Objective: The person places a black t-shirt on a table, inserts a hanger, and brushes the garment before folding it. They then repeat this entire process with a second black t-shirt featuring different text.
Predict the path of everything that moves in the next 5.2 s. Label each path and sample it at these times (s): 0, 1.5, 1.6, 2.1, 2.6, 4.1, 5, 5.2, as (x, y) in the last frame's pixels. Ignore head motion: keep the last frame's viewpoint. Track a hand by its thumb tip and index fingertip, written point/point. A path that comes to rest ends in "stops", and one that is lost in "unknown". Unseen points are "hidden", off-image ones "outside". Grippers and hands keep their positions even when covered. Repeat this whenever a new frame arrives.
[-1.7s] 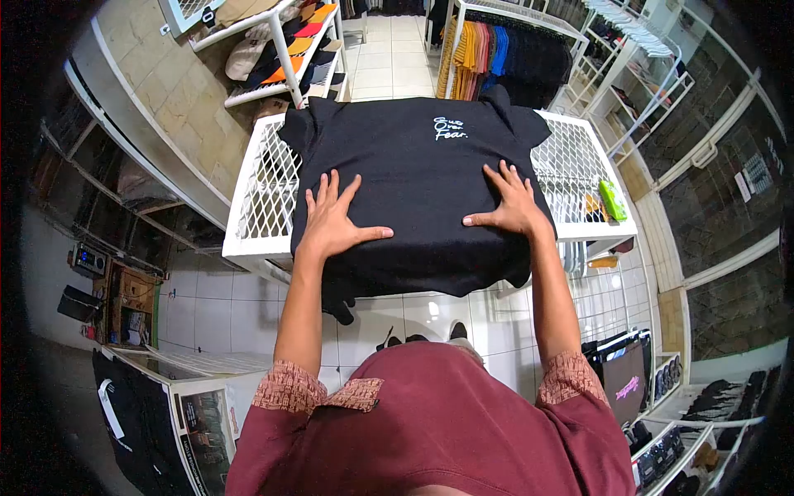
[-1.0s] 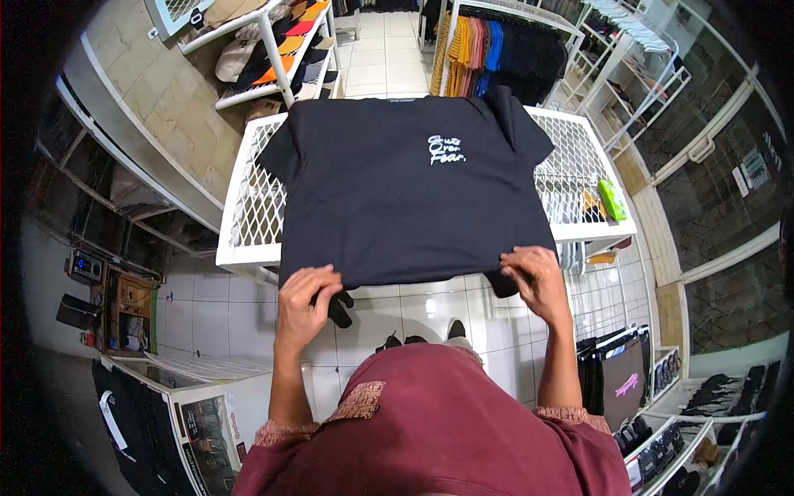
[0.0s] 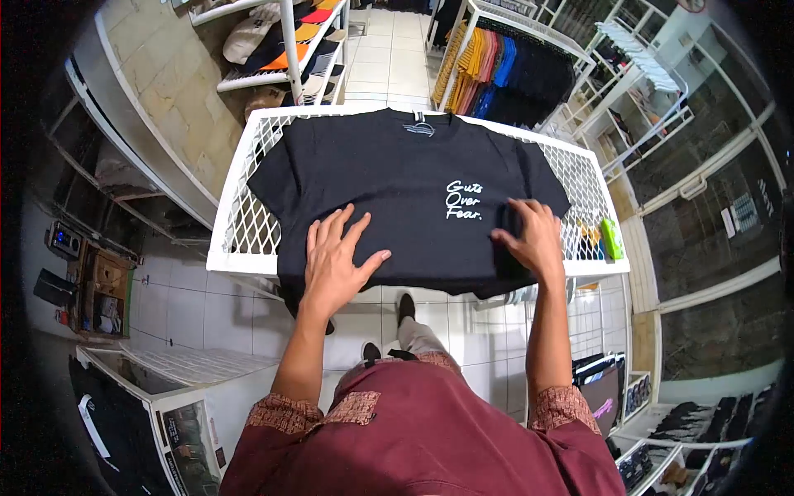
black "Guts Over Fear" t-shirt: (407, 211) (408, 194) (407, 194) (407, 192) (411, 196) (410, 195) (486, 286) (536, 297)
white hanger with red logo: hidden (419, 98) (419, 98) (421, 97) (422, 99) (426, 85) (596, 120) (638, 158)
left hand: (384, 255)/(364, 216) (404, 110)/(401, 90) (403, 110)/(403, 89) (399, 112)/(410, 87) (399, 111)/(413, 93) (403, 99)/(418, 80) (516, 120)/(597, 97) (578, 170)/(661, 156)
right hand: (494, 231)/(516, 202) (410, 114)/(427, 121) (410, 114)/(422, 119) (420, 117)/(419, 119) (436, 124)/(440, 139) (453, 127)/(458, 125) (594, 187)/(617, 163) (652, 231)/(675, 209)

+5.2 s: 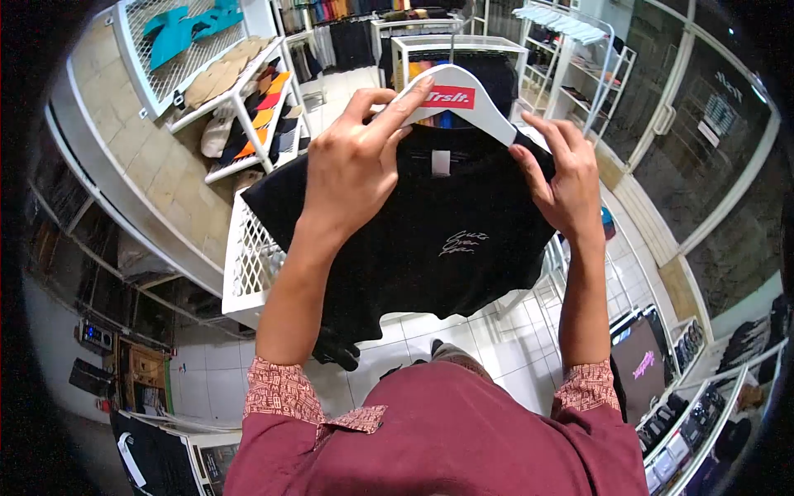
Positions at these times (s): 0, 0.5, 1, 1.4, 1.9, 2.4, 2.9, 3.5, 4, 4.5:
black "Guts Over Fear" t-shirt: (419, 236) (525, 249) (510, 254) (410, 378) (313, 463) (271, 465) (268, 465) (287, 475) (285, 475) (277, 473)
white hanger with red logo: (447, 97) (495, 183) (462, 221) (316, 360) (243, 478) (220, 481) (226, 490) (233, 482) (250, 478) (264, 486)
green clothes brush: (567, 190) (567, 190) (554, 175) (409, 287) (269, 356) (234, 374) (225, 378) (235, 427) stops
left hand: (402, 133)/(436, 83) (508, 191)/(497, 170) (473, 214)/(455, 218) (320, 345)/(310, 360) (236, 472)/(242, 471) (216, 475)/(221, 473) (220, 483)/(228, 484) (226, 475)/(229, 476) (256, 472)/(237, 462) (270, 495)/(246, 470)
right hand: (521, 145)/(533, 114) (572, 193)/(570, 186) (552, 178)/(556, 159) (408, 314)/(405, 250) (270, 375)/(248, 331) (237, 389)/(216, 351) (233, 397)/(207, 358) (249, 436)/(210, 406) (249, 433)/(208, 406) (248, 434)/(209, 415)

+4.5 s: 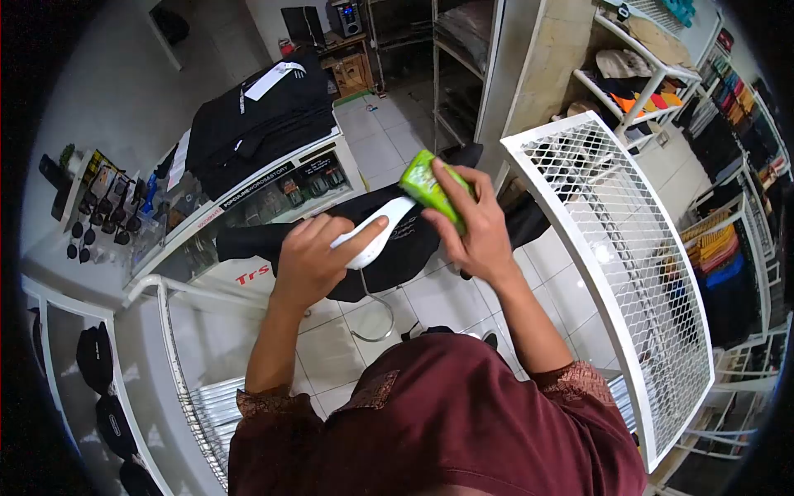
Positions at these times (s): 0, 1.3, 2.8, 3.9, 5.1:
black "Guts Over Fear" t-shirt: (391, 254) (394, 267) (429, 275) (393, 251) (395, 256)
white hanger with red logo: (363, 243) (367, 261) (398, 166) (333, 204) (336, 236)
green clothes brush: (434, 190) (451, 211) (442, 234) (473, 190) (508, 178)
left hand: (348, 249)/(383, 220) (356, 266)/(386, 247) (414, 167)/(408, 162) (340, 191)/(354, 203) (359, 241)/(356, 220)
right hand: (432, 213)/(441, 164) (449, 231)/(457, 187) (416, 260)/(442, 206) (452, 202)/(498, 162) (497, 179)/(524, 161)

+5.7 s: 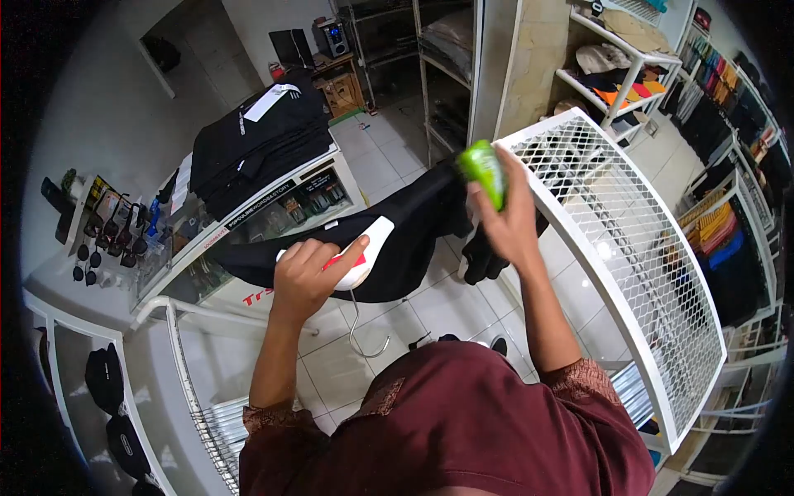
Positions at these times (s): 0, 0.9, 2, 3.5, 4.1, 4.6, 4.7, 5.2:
black "Guts Over Fear" t-shirt: (397, 248) (394, 252) (502, 312) (584, 404) (508, 333) (521, 273) (522, 260) (521, 237)
white hanger with red logo: (352, 262) (361, 267) (471, 297) (573, 338) (526, 282) (540, 243) hidden hidden
green clothes brush: (484, 174) (501, 175) (617, 269) (688, 409) stops
left hand: (344, 265)/(364, 237) (353, 267)/(376, 247) (473, 309)/(501, 290) (586, 360)/(582, 346) (535, 294)/(535, 272) (521, 259)/(521, 256) (510, 260)/(512, 256) (505, 257)/(508, 250)
right hand: (473, 185)/(499, 145) (492, 179)/(506, 158) (617, 277)/(631, 258) (610, 366)/(616, 354) (472, 346)/(485, 336) (499, 275)/(508, 277) (504, 266)/(515, 262) (508, 245)/(525, 241)

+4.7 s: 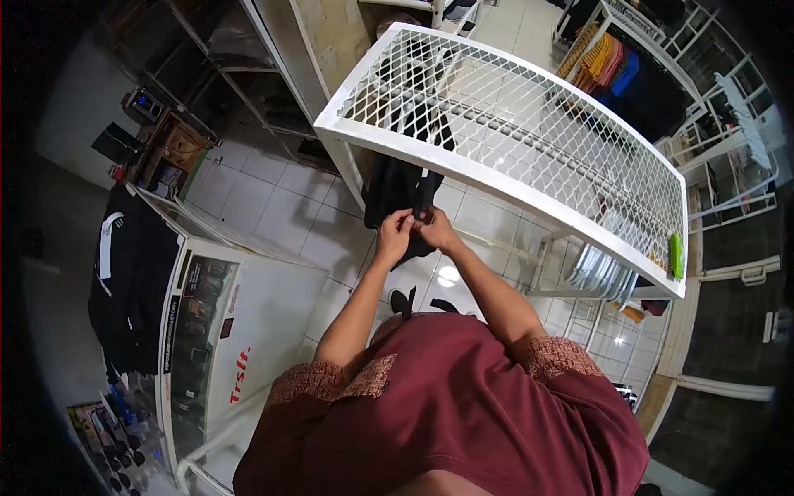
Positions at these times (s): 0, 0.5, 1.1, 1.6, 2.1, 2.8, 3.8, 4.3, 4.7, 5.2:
black "Guts Over Fear" t-shirt: (419, 211) (405, 188) (384, 183) (327, 258) (327, 258) (327, 258) (327, 258) (327, 258) (327, 258) hidden
black t-shirt with one line of white text: (114, 270) (114, 270) (114, 270) (114, 270) (120, 271) (114, 276) (113, 284) (125, 272) (161, 277) (237, 225)
left hand: (409, 216)/(409, 210) (403, 215)/(402, 206) (380, 212)/(376, 200) (264, 236)/(258, 226) (124, 320)/(109, 309) (112, 360)/(107, 355) (89, 359)/(83, 359) (114, 357)/(117, 365) (175, 359)/(165, 342) (160, 266)/(172, 236)
right hand: (408, 223)/(416, 211) (400, 201)/(415, 183) (378, 193)/(395, 166) (284, 230)/(273, 211) (132, 260)/(117, 253) (115, 261)/(115, 256) (91, 244)/(88, 238) (121, 264)/(115, 244) (130, 276)/(142, 263) (211, 228)/(210, 196)

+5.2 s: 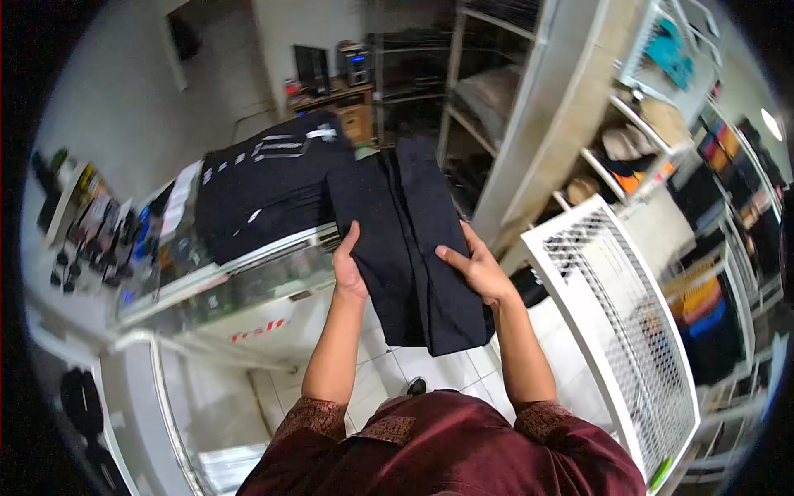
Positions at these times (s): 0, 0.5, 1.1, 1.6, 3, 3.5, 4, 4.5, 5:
black t-shirt with one line of white text: (412, 248) (587, 297) (640, 365) (646, 368) (649, 378) (652, 375) (677, 368) (668, 363) (661, 351)
left hand: (353, 220)/(379, 210) (579, 279)/(585, 270) (647, 341)/(649, 308) (635, 404)/(636, 397) (657, 325)/(655, 316) (659, 336)/(661, 333) (698, 317)/(693, 304) (649, 365)/(658, 327) (652, 314)/(656, 283)
right hand: (437, 248)/(441, 220) (606, 322)/(623, 306) (655, 382)/(671, 381) (646, 369)/(671, 364) (680, 390)/(677, 392) (677, 391)/(683, 386) (709, 372)/(705, 366) (663, 414)/(666, 412) (685, 371)/(686, 380)

